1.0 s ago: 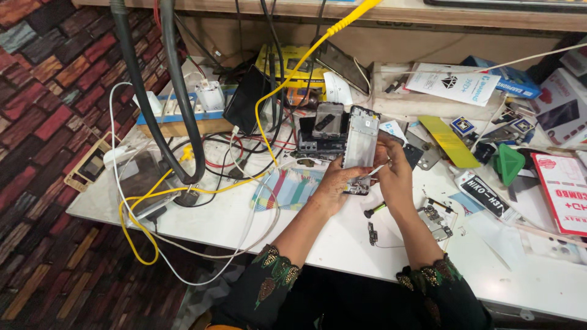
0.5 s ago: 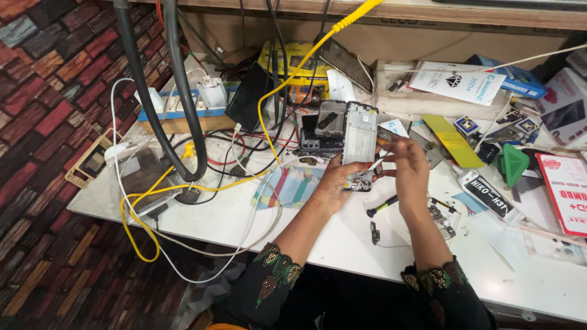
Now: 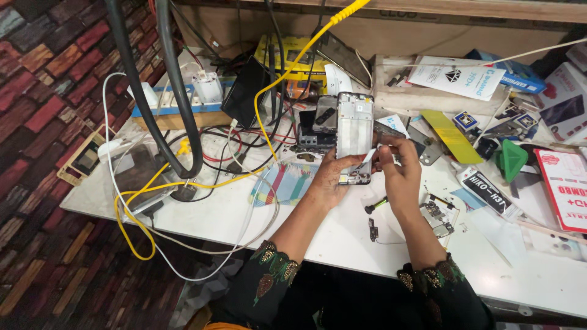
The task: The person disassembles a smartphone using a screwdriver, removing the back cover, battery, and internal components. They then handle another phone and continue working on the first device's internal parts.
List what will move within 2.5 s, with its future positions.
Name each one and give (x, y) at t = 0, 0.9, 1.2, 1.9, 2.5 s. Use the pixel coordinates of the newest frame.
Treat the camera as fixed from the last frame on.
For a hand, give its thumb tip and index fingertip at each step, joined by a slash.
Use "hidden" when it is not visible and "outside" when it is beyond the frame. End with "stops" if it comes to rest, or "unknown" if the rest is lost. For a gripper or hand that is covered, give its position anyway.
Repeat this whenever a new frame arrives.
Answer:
silver smartphone frame with ribbon cable: (355, 138) (346, 131) (355, 136) (387, 141) (365, 142)
left hand: (360, 160)/(365, 140) (352, 151)/(360, 129) (335, 136)/(362, 134) (374, 160)/(374, 137) (346, 140)/(372, 145)
right hand: (383, 149)/(381, 144) (361, 189)/(348, 173) (362, 189)/(348, 176) (384, 159)/(396, 132) (401, 152)/(383, 133)

